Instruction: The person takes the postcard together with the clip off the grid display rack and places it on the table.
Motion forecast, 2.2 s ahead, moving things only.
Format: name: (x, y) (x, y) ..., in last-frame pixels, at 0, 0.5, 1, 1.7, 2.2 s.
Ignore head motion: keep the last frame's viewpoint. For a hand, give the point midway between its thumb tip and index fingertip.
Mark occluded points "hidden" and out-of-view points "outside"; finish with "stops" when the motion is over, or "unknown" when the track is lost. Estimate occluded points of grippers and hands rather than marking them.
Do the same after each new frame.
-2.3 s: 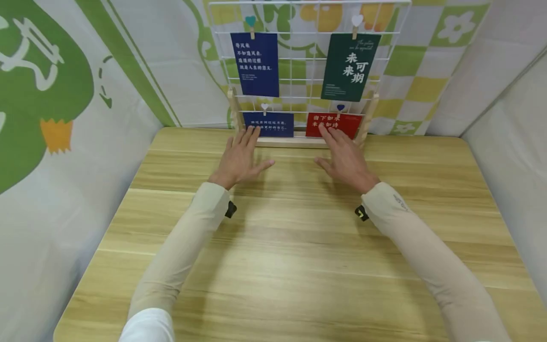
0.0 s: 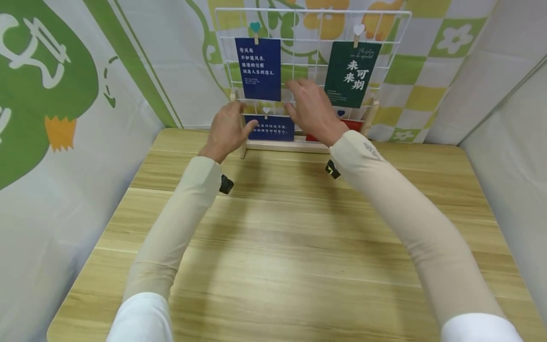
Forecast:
left hand: (245, 116) (239, 105) (237, 91) (238, 78) (237, 76)
right hand: (277, 96) (268, 74) (254, 48) (245, 34) (244, 43)

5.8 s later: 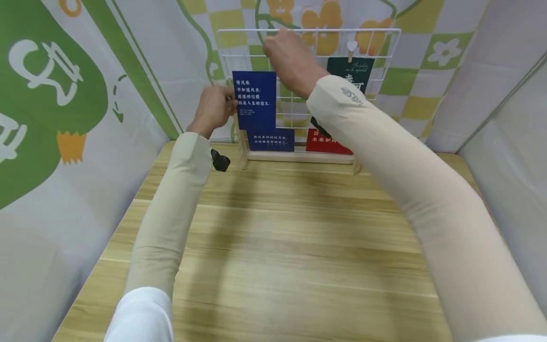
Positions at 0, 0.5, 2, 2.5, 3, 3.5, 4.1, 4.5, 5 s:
blue portrait postcard with white text: (255, 100) (250, 109) (233, 146) (229, 155) (228, 164) (225, 173) (221, 182) (217, 187) (210, 194)
left hand: (230, 106) (224, 115) (209, 149) (205, 158) (204, 166) (201, 175) (198, 183) (194, 188) (188, 193)
right hand: (264, 58) (291, 80) (337, 119) (342, 124) (350, 133) (358, 148) (364, 159) (365, 164) (366, 165)

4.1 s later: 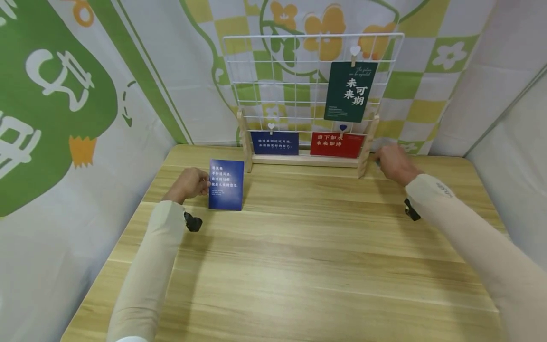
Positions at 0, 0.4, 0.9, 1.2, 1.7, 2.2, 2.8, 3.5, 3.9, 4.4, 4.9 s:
blue portrait postcard with white text: (226, 185) (222, 190) (216, 197) (213, 199) (207, 202) (199, 208) (192, 213) (187, 216) (184, 216) stops
left hand: (203, 186) (199, 191) (194, 196) (191, 198) (184, 202) (177, 207) (170, 213) (166, 215) (161, 215) stops

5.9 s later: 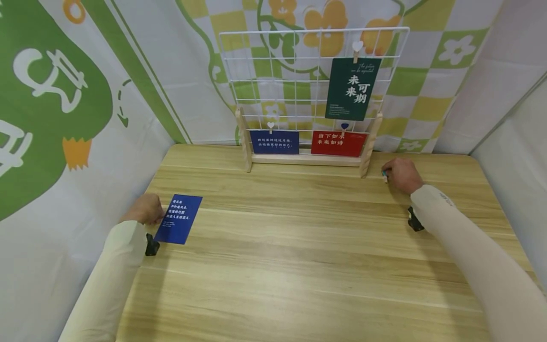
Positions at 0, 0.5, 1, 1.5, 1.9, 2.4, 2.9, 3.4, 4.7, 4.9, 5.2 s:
right hand: (374, 170) (377, 166) (383, 160) (384, 150) (386, 142) (386, 132) (385, 122) (385, 114) (375, 93) (371, 87) (363, 83)

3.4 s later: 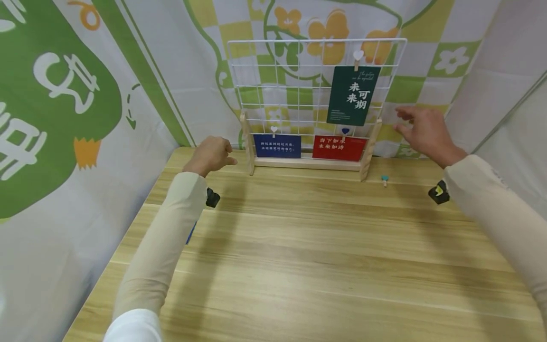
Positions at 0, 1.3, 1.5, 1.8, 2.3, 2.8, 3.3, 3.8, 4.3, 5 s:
left hand: (228, 157) (262, 139) (269, 136) (272, 133) (282, 131) (296, 126) (304, 121) (313, 114) (316, 111) (319, 106)
right hand: (384, 119) (375, 99) (371, 94) (363, 89) (356, 76) (352, 65) (350, 59) (346, 58) (345, 54) (347, 54)

